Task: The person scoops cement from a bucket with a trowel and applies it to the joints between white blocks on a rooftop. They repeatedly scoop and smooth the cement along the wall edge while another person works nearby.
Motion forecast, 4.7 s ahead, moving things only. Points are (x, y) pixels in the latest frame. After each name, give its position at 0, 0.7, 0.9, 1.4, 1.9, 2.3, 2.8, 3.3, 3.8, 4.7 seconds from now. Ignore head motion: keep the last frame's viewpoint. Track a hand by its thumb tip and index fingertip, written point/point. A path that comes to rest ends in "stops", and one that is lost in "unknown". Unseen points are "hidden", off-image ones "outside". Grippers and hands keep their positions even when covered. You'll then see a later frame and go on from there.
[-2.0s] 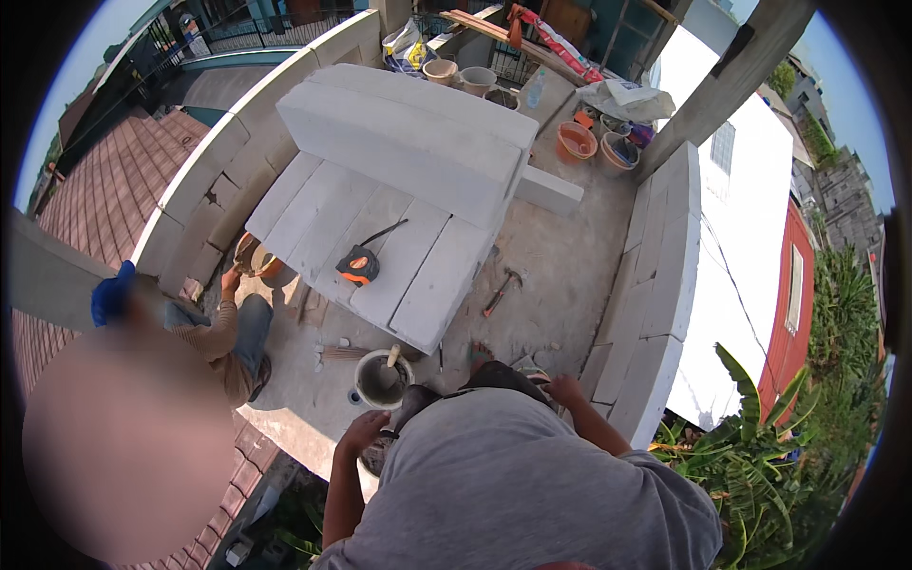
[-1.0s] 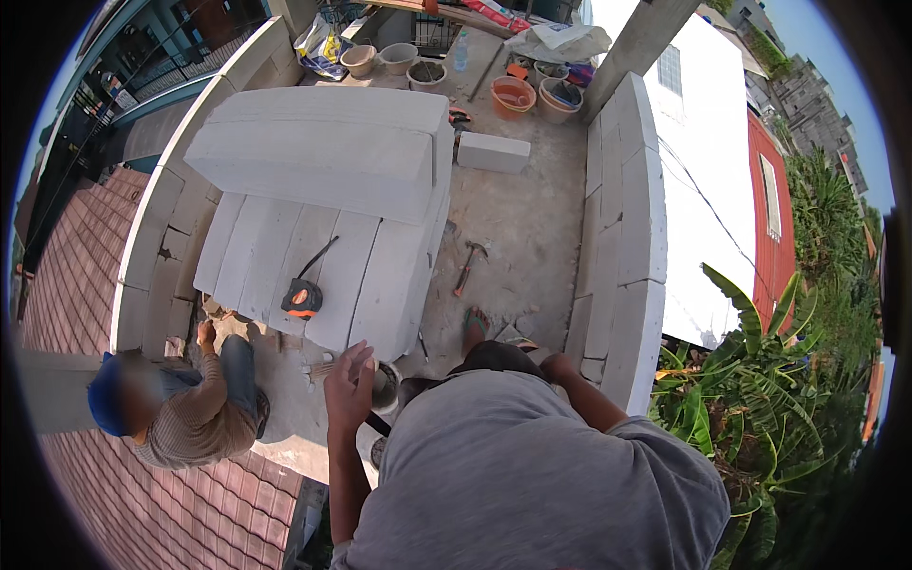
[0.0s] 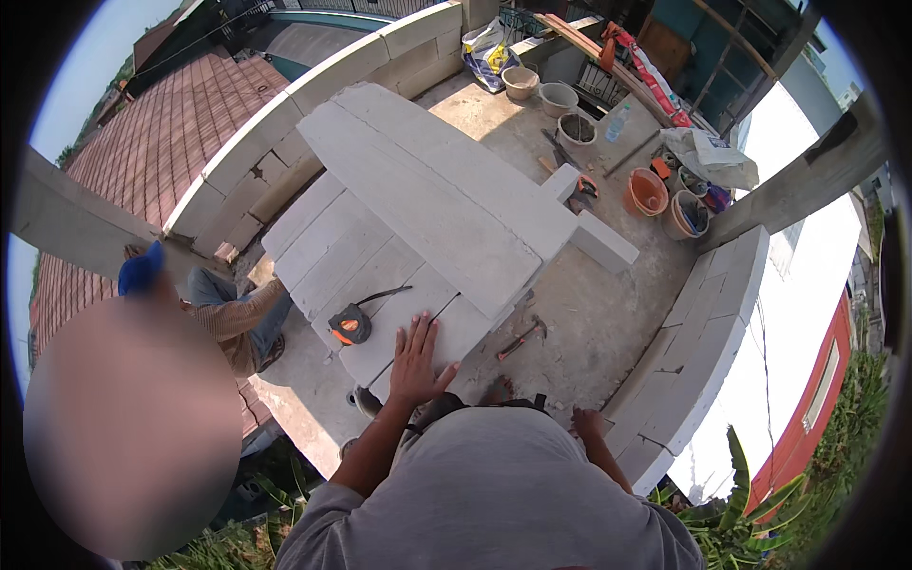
left hand: (455, 365)/(433, 321) (464, 364)/(441, 320) (466, 367)/(441, 322) (467, 365)/(444, 321) (465, 357)/(446, 315) (456, 362)/(446, 323) (450, 349)/(440, 312) (447, 345)/(437, 309) (444, 354)/(436, 320) (453, 356)/(441, 321)
right hand: (566, 416)/(573, 415) (573, 401)/(579, 398) (581, 399)/(587, 398) (577, 395)/(582, 391) (567, 441)/(571, 437) (528, 465)/(536, 459) (497, 512)/(489, 522) (496, 504)/(491, 513) (512, 486)/(510, 490) (510, 487)/(509, 491)

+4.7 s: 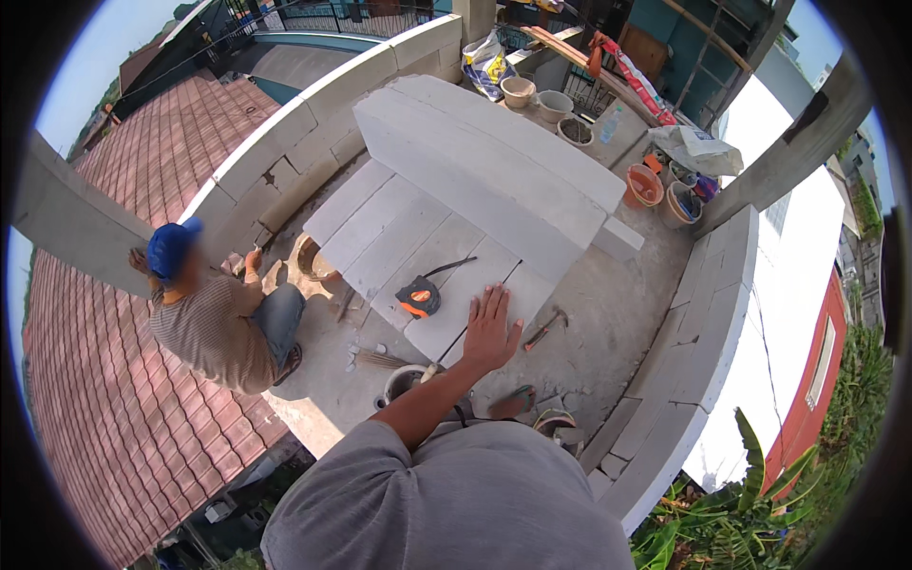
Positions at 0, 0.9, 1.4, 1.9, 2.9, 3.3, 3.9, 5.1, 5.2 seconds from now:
left hand: (517, 322)/(503, 290) (528, 319)/(513, 289) (520, 321)/(507, 289) (513, 318)/(501, 289) (508, 307)/(498, 280) (505, 305)/(494, 278) (519, 313)/(508, 284) (513, 297)/(498, 269) (514, 292)/(500, 264)
right hand: (558, 469)/(556, 475) (570, 453)/(570, 455) (548, 485)/(550, 486) (518, 515)/(520, 515) (515, 524)/(509, 532) (531, 509)/(526, 513) (534, 528)/(534, 533) (520, 541)/(515, 539) (506, 543)/(503, 541)

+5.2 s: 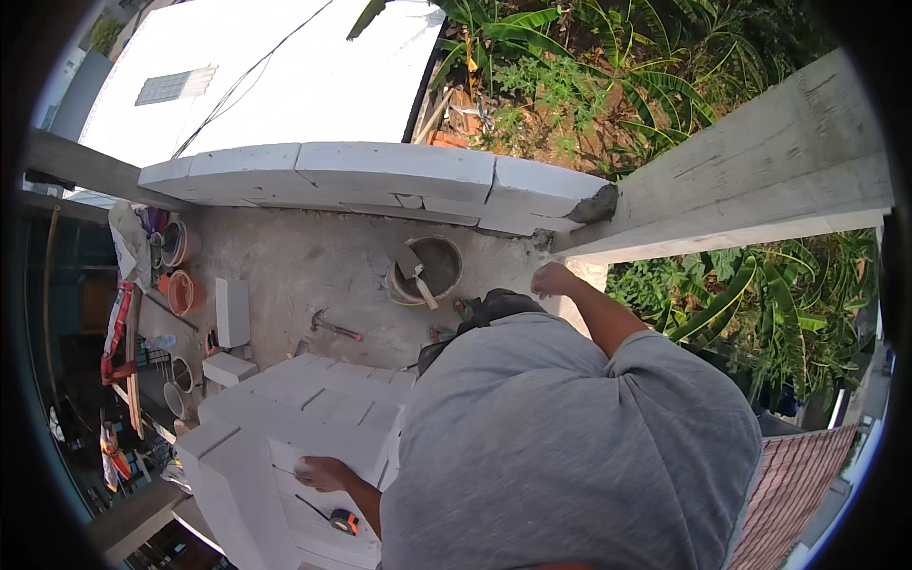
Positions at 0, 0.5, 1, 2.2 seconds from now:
left hand: (301, 460)/(294, 472) (296, 458)/(288, 472) (343, 396)/(319, 396) (762, 107)/(746, 75)
right hand: (535, 290)/(535, 293) (553, 339)/(558, 352) (559, 355)/(563, 356) (569, 367)/(565, 372)

